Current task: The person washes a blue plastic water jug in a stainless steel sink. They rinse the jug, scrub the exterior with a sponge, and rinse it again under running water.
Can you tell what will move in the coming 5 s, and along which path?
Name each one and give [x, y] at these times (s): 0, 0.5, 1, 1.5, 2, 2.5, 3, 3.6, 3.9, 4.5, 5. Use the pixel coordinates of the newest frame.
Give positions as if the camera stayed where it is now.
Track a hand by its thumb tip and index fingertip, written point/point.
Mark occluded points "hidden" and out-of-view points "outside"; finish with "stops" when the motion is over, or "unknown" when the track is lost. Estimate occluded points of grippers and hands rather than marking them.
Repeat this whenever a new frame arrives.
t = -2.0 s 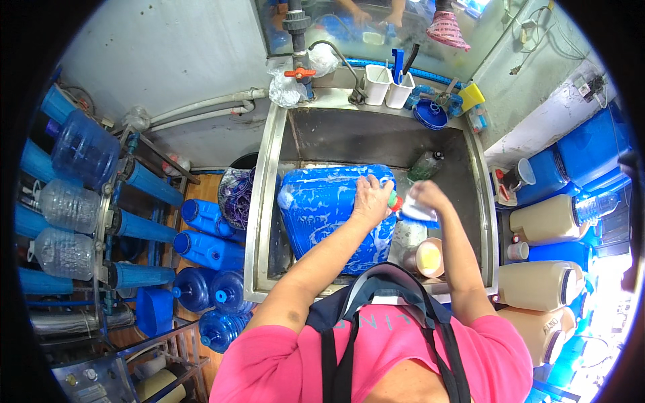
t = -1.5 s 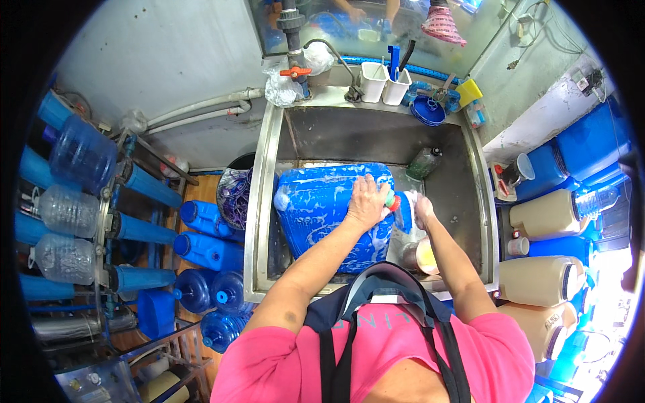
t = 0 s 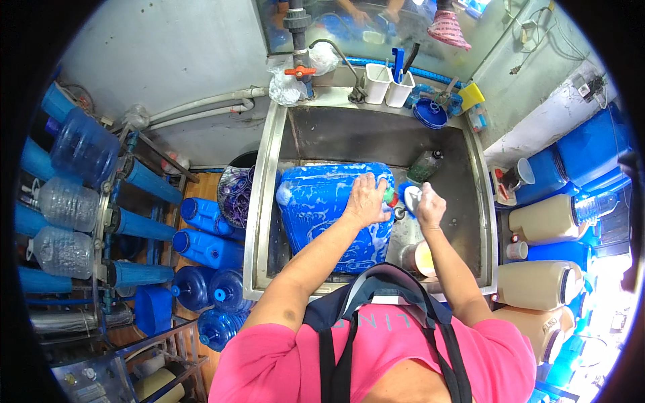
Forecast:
white scrub brush with blue bristles: [411, 198] [420, 199] [394, 201] [408, 194] [397, 198] [406, 210] [401, 198] [394, 171] [396, 195] [421, 228] [412, 217]
left hand: [387, 213]/[382, 183] [390, 192]/[380, 181] [381, 178]/[378, 174] [377, 183]/[376, 169] [373, 181]/[373, 168] [377, 189]/[378, 177] [368, 171]/[368, 163] [365, 170]/[366, 163] [368, 167]/[364, 158] [301, 95]/[302, 81] [306, 90]/[304, 86]
right hand: [425, 189]/[420, 195] [433, 184]/[429, 192] [400, 199]/[400, 203] [412, 170]/[412, 185] [403, 184]/[403, 193] [416, 206]/[413, 206] [402, 177]/[405, 190] [388, 152]/[394, 162] [390, 189]/[398, 200] [422, 231]/[426, 229] [409, 142]/[399, 144]

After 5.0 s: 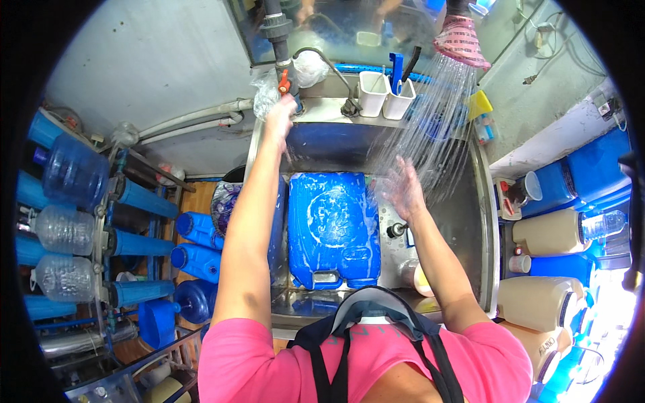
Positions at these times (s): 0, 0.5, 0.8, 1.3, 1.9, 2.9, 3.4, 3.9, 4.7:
blue plastic water jug: [334, 229] [333, 228] [336, 219] [341, 205] [334, 191] [342, 186] [347, 200] [353, 227] [346, 236]
left hand: [293, 105]/[292, 99] [332, 293]/[329, 287] [345, 285]/[338, 273] [363, 208]/[352, 188] [351, 169]/[338, 175] [366, 152]/[373, 155] [363, 178]/[365, 184] [365, 230]/[361, 213] [346, 246]/[337, 247]
right hand: [408, 162]/[398, 160] [382, 157]/[374, 158] [391, 127]/[390, 154] [360, 179]/[365, 153] [367, 161]/[364, 176] [370, 157]/[367, 171] [379, 182]/[379, 188] [349, 194]/[367, 199] [378, 193]/[381, 178]

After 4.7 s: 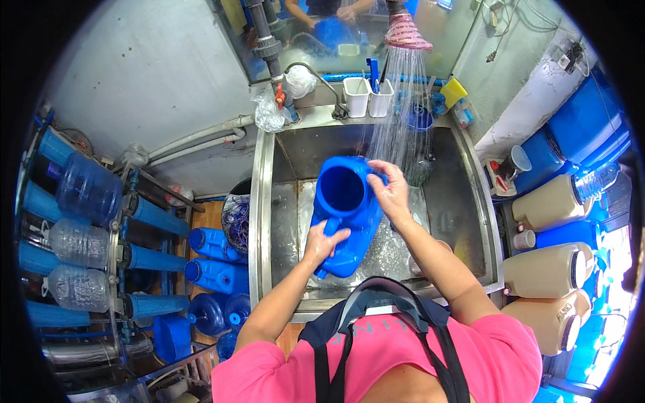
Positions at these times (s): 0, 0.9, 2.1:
blue plastic water jug: [346, 217] [347, 228] [355, 192]
left hand: [349, 232]/[341, 235] [355, 248]/[345, 251] [329, 203]/[326, 198]
right hand: [371, 178]/[372, 165] [362, 169]/[352, 169] [350, 184]/[351, 168]

